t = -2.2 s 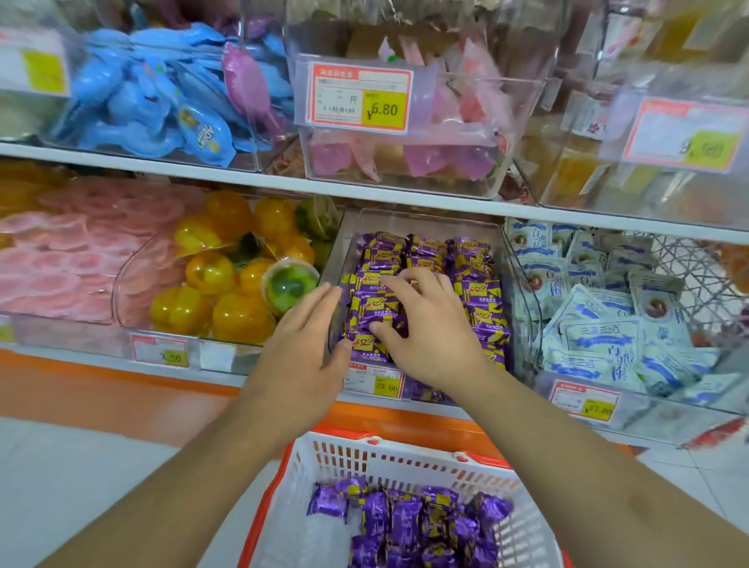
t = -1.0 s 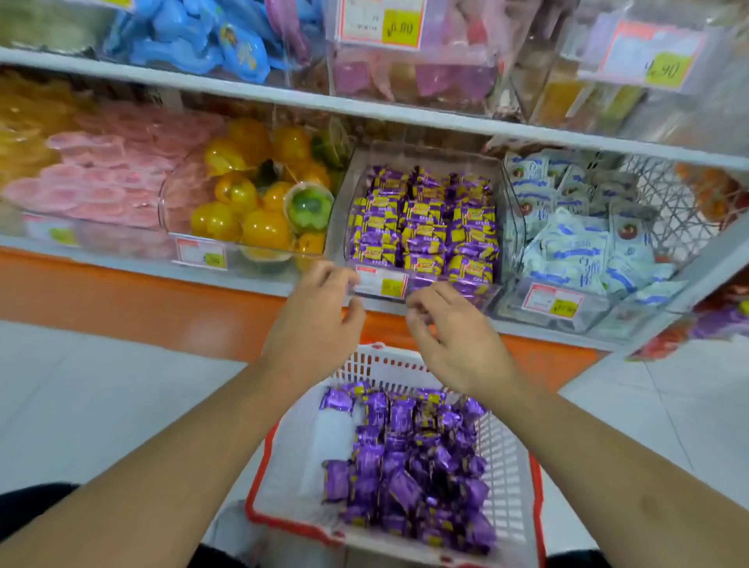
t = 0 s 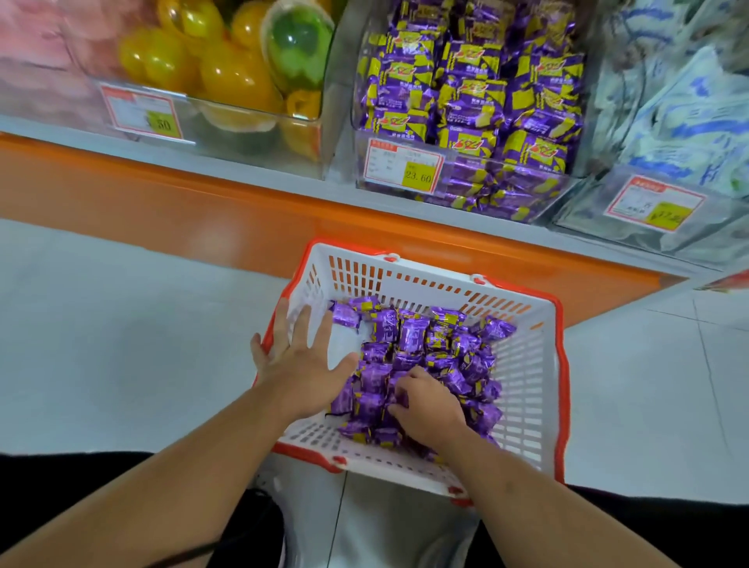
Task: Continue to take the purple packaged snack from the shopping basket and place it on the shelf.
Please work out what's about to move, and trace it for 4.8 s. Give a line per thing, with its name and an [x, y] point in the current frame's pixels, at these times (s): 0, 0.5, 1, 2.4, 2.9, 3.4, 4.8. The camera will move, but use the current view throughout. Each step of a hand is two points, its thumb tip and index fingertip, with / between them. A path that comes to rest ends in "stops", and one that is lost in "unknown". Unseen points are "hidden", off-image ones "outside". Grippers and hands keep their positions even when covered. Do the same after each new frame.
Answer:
purple and yellow snack packet: [400, 390] [480, 246] [568, 69] [551, 144] stops
purple and yellow snack packet: hidden hidden hidden hidden hidden [339, 421] [488, 140]
left hand: [354, 352]/[330, 312] [406, 203]/[405, 227] [479, 144]/[474, 93] [475, 191]/[489, 166] [311, 306]/[275, 266] [322, 313]/[279, 282] [505, 145]/[486, 146]
right hand: [390, 404]/[402, 401] [435, 270]/[435, 204] [498, 195]/[507, 114] [546, 214]/[536, 175] [370, 386]/[366, 357] [331, 426]/[336, 431] [507, 173]/[528, 106]

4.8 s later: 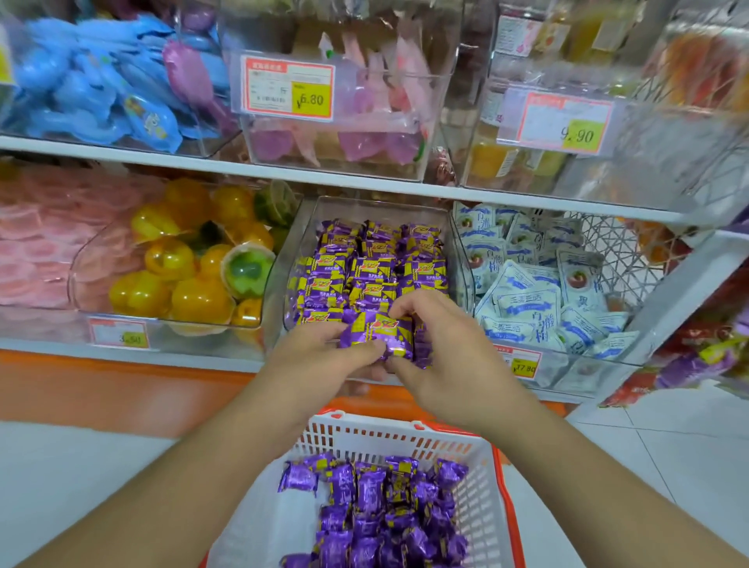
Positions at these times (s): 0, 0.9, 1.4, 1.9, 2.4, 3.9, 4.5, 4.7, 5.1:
purple and yellow snack packet: [378, 334] [379, 320] [371, 319] stops
purple and yellow snack packet: [371, 488] [371, 488] [371, 488] [336, 475] [342, 476] [319, 303] [317, 313] stops
left hand: [383, 344]/[375, 342] [384, 371]/[388, 315] [317, 410]/[319, 406] [273, 475]/[241, 438] [279, 474]/[241, 435] [314, 347]/[323, 286] [347, 375]/[338, 301] [342, 379]/[340, 304] [311, 470]/[320, 420]
right hand: [389, 362]/[392, 320] [412, 362]/[399, 316] [367, 429]/[364, 409] [319, 481]/[335, 452] [328, 480]/[342, 469] [382, 373]/[366, 309] [371, 392]/[366, 306] [374, 395]/[366, 307] [362, 483]/[358, 446]

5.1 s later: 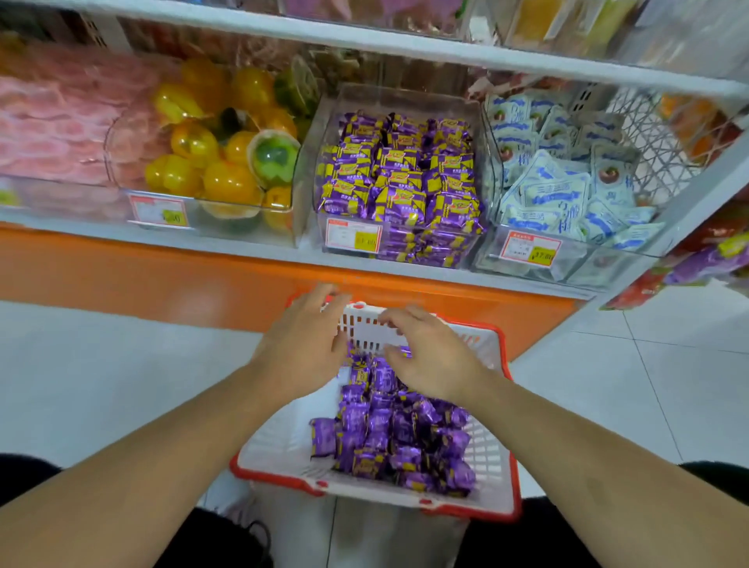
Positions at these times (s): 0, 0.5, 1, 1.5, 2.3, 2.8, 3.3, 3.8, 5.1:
purple and yellow snack packet: [407, 458] [391, 450] [380, 395] [408, 277] [386, 119] [363, 104] [358, 102] [365, 107] [365, 107]
left hand: [342, 334]/[348, 295] [312, 369]/[278, 323] [317, 354]/[287, 315] [396, 245]/[397, 251] [347, 137]/[335, 105] [344, 150]/[332, 114] [344, 145]/[328, 106] [350, 261]/[346, 233] [343, 331]/[339, 347]
right hand: [386, 346]/[382, 320] [372, 459]/[387, 456] [370, 377]/[367, 387] [407, 263]/[409, 244] [389, 138]/[401, 120] [375, 103]/[368, 97] [373, 115]/[368, 89] [382, 253]/[377, 226] [370, 362]/[366, 358]

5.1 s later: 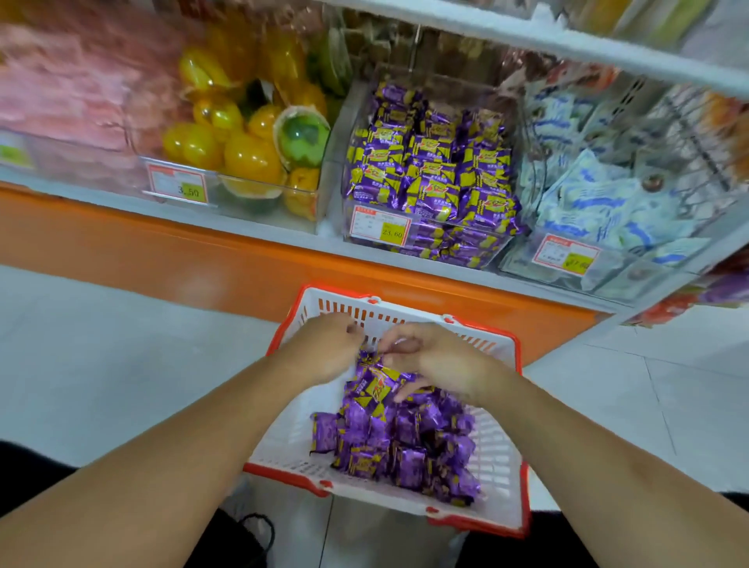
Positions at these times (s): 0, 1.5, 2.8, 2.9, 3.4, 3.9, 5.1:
purple and yellow snack packet: [378, 385] [439, 102] [446, 110] stops
purple and yellow snack packet: hidden hidden hidden hidden hidden [417, 381] [483, 241]
left hand: [359, 330]/[352, 346] [375, 148]/[357, 105] [379, 284]/[364, 254] [404, 339]/[392, 309] [427, 410]/[419, 384] [413, 426]/[426, 410] [499, 214]/[471, 189]
right hand: [386, 365]/[382, 360] [450, 119]/[455, 98] [471, 309]/[472, 295] [487, 346]/[491, 325] [494, 392]/[523, 351] [489, 390]/[522, 348] [484, 248]/[483, 194]

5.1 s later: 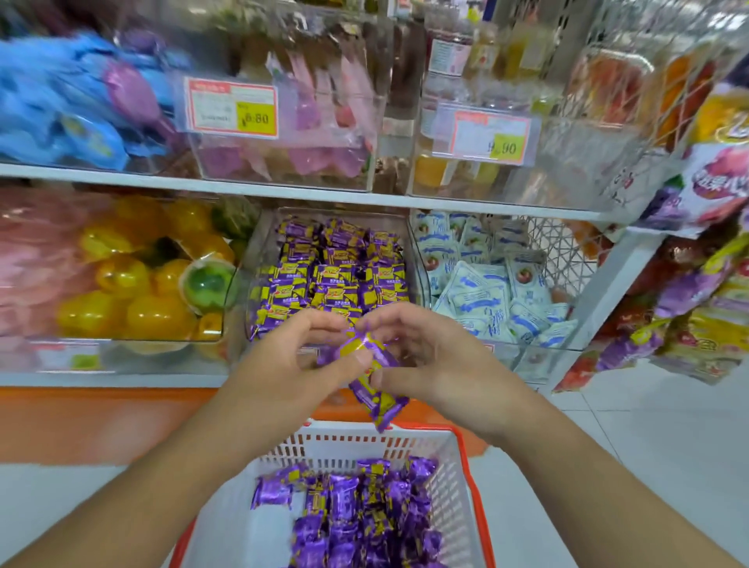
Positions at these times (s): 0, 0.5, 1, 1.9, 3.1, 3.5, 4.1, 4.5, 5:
purple and yellow snack packet: [371, 375] [372, 320] [387, 231] [391, 234] [383, 230] stops
purple and yellow snack packet: hidden hidden hidden hidden hidden [411, 551] [408, 548] [395, 428] [375, 363]
left hand: [374, 354]/[351, 327] [366, 327]/[357, 286] [383, 241]/[371, 217] [392, 244]/[393, 221] [387, 506]/[390, 482] [417, 555]/[411, 527] [409, 549]/[408, 534] [368, 436]/[372, 431] [351, 350]/[357, 338]
right hand: [371, 383]/[359, 335] [378, 342]/[381, 298] [400, 270]/[411, 244] [389, 268]/[414, 234] [456, 484]/[478, 460] [439, 494]/[471, 470] [437, 489]/[467, 465] [410, 392]/[394, 414] [386, 342]/[365, 316]

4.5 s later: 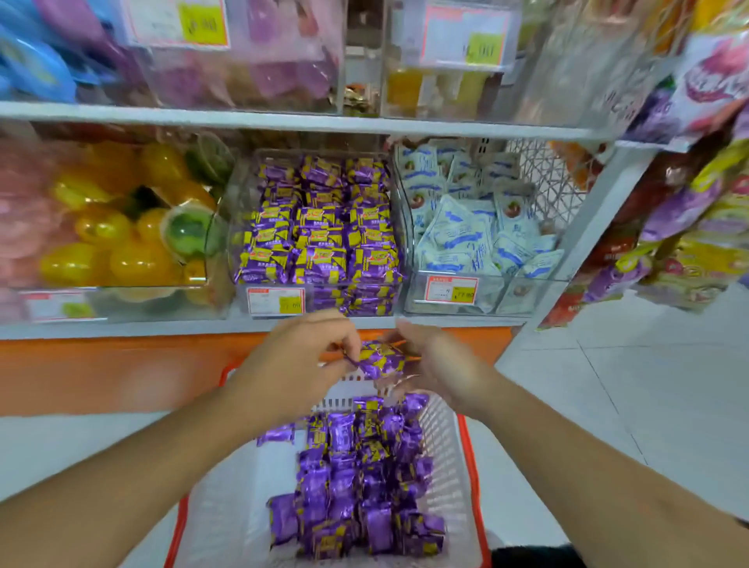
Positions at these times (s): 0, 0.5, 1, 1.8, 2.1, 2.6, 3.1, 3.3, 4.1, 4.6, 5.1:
purple and yellow snack packet: [379, 360] [352, 295] [349, 244] [371, 188] [379, 189] [379, 190] [372, 197] [372, 197] hidden hidden hidden
left hand: [352, 367]/[354, 361] [328, 283]/[334, 272] [346, 255]/[325, 221] [371, 203]/[363, 172] [373, 213]/[374, 184] [377, 204]/[373, 174] [371, 283]/[381, 267] [390, 394]/[394, 382] [383, 462]/[375, 438] [371, 484]/[374, 442] [383, 479]/[380, 442]
right hand: [394, 328]/[380, 349] [363, 274]/[341, 249] [359, 263]/[362, 230] [395, 226]/[400, 193] [397, 236]/[406, 194] [392, 236]/[405, 196] [442, 303]/[440, 312] [437, 370]/[441, 365] [423, 413]/[454, 377] stops

